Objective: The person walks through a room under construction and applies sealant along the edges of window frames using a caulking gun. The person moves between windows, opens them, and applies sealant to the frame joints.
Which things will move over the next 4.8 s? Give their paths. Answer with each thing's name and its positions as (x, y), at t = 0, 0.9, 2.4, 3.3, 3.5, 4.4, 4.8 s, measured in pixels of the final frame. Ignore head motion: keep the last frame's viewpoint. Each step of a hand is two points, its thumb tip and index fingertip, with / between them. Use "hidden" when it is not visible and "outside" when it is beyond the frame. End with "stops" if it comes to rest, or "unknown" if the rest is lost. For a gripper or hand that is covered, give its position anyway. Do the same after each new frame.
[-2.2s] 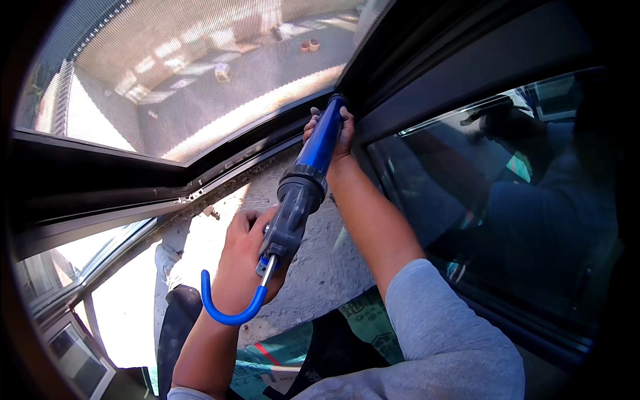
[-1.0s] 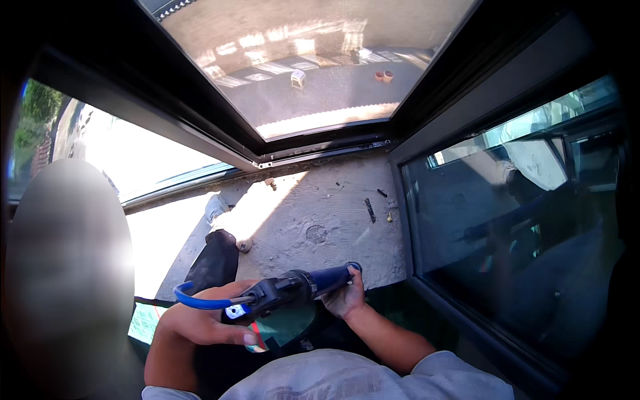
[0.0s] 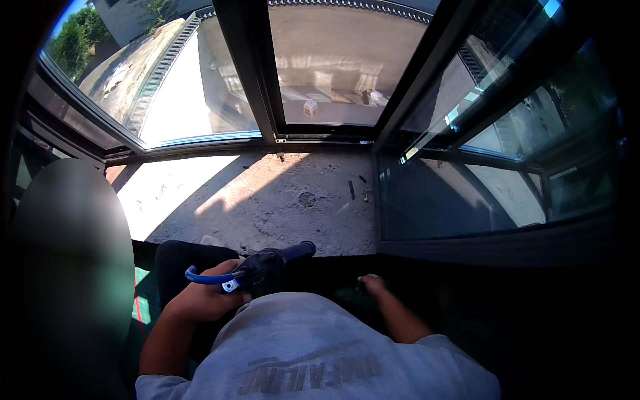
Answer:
blue caulking gun: (266, 268) (194, 345) outside outside outside outside outside
left hand: (252, 299)/(250, 269) (188, 365)/(192, 342) outside outside outside outside outside
right hand: (358, 277)/(359, 280) (332, 351)/(333, 354) outside outside outside outside unknown

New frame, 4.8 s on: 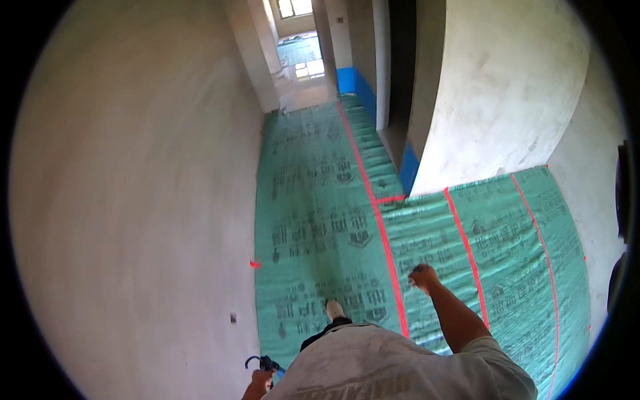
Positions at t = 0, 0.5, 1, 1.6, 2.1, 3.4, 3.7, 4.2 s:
blue caulking gun: (268, 365) (270, 252) (276, 191) (277, 133) (285, 108) (289, 70) (290, 65) (284, 56)
left hand: (275, 369)/(271, 376) (274, 257)/(269, 262) (279, 193)/(276, 197) (279, 135)/(278, 138) (286, 107)/(281, 112) (291, 69)/(288, 72) (291, 64)/(289, 66) (288, 55)/(284, 58)
right hand: (408, 275)/(409, 276) (438, 273)/(441, 276) (364, 120)/(366, 122) (388, 141)/(391, 143) (341, 68)/(343, 69) (322, 48)/(323, 49) (334, 55)/(335, 56) (333, 53)/(335, 54)

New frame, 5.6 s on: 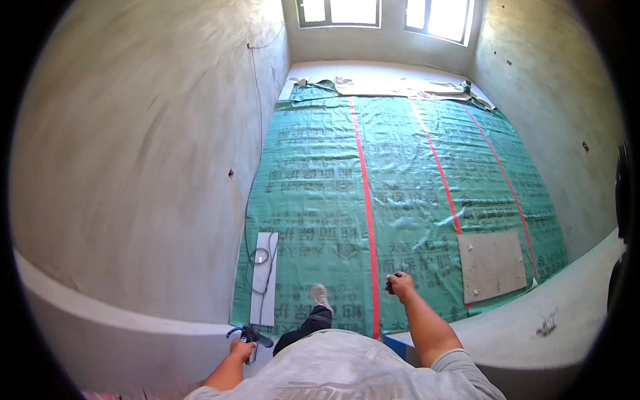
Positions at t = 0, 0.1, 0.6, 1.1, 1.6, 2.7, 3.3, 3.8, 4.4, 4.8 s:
blue caulking gun: (252, 336) (250, 328) (280, 220) (314, 152) (336, 110) (368, 72) (384, 58) (389, 54) (393, 46) (393, 47)
left hand: (251, 346)/(241, 347) (252, 337)/(243, 339) (284, 223)/(278, 226) (315, 155)/(307, 157) (338, 112)/(335, 111) (367, 72)/(365, 71) (384, 57)/(381, 58) (388, 54)/(388, 53) (394, 45)/(391, 46) (395, 47)/(394, 47)
right hand: (383, 278)/(385, 281) (383, 265)/(385, 268) (428, 292)/(425, 295) (423, 141)/(424, 143) (439, 157)/(439, 161) (439, 105)/(440, 108) (428, 56)/(428, 57) (442, 76)/(443, 78) (431, 48)/(431, 48) (427, 50)/(428, 51)

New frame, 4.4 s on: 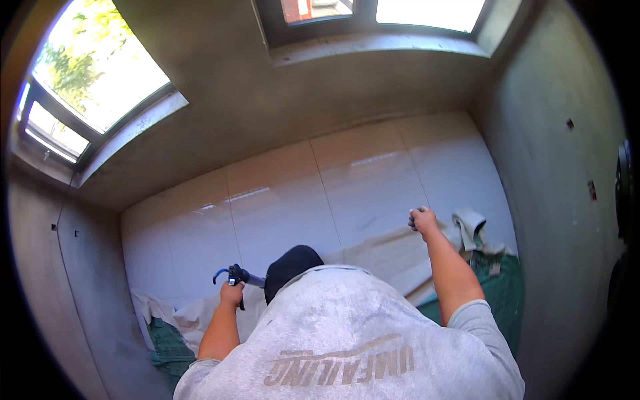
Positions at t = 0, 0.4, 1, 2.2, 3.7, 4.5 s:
blue caulking gun: (243, 276) (248, 246) (232, 181) (229, 182) (315, 81) (351, 44)
dark-framed casement window sash: (318, 12) (318, 12) (318, 12) outside outside (414, 7)
left hand: (243, 285)/(236, 287) (253, 245)/(251, 252) (237, 188)/(230, 197) (239, 183)/(233, 196) (313, 84)/(303, 87) (352, 50)/(347, 52)
right hand: (409, 212)/(410, 215) (393, 186)/(395, 189) (296, 14)/(299, 18) outside (478, 5)/(473, 8) (350, 41)/(349, 54)

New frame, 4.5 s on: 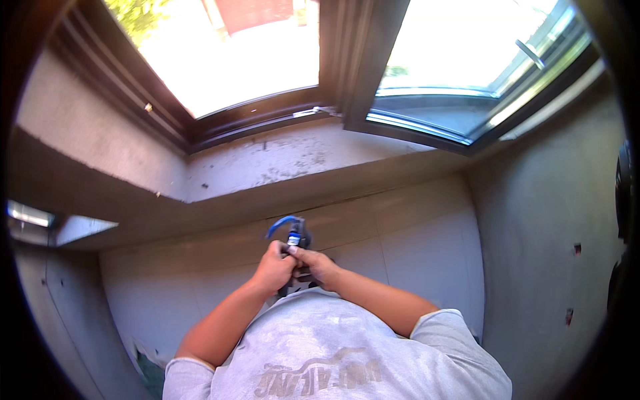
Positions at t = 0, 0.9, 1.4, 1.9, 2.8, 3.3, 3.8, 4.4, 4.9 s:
blue caulking gun: (298, 238) (278, 233) (286, 168) (246, 143) (234, 142) (234, 143) (233, 146) (234, 133) (237, 129)
left hand: (296, 257)/(290, 253) (204, 238)/(226, 225) (223, 151)/(245, 154) (207, 126)/(227, 134) (200, 130)/(216, 137) (200, 131)/(217, 136) (199, 130)/(217, 135) (200, 124)/(217, 131) (203, 121)/(223, 129)
right hand: (294, 246)/(290, 265) (405, 260)/(370, 243) (407, 238)/(381, 221) (310, 197)/(311, 185) (271, 177)/(279, 180) (276, 181)/(283, 186) (280, 193)/(290, 196) (285, 158)/(292, 170) (289, 150)/(296, 163)

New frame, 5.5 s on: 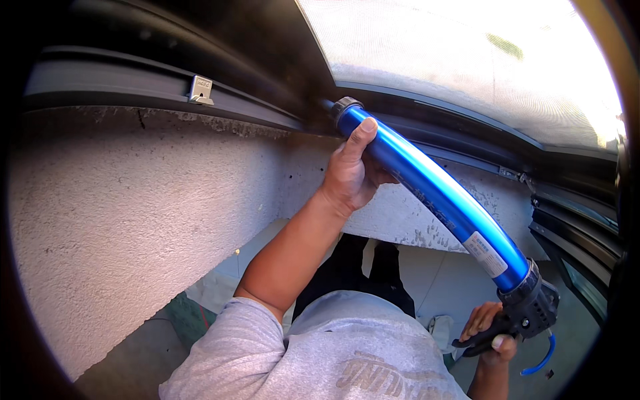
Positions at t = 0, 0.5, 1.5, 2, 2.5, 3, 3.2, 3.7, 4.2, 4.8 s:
blue caulking gun: (442, 197) (458, 193) (497, 266) outside outside (367, 363) (366, 334) (455, 248) (471, 233) (467, 232)
left hand: (370, 121)/(386, 130) (373, 119)/(388, 128) (398, 205)/(428, 197) outside outside outside/(265, 381) (272, 389)/(266, 353) (368, 344)/(366, 314) (412, 334)/(402, 304) (403, 332)/(394, 303)
right hand: (499, 337)/(486, 324) (525, 333)/(511, 323) unknown

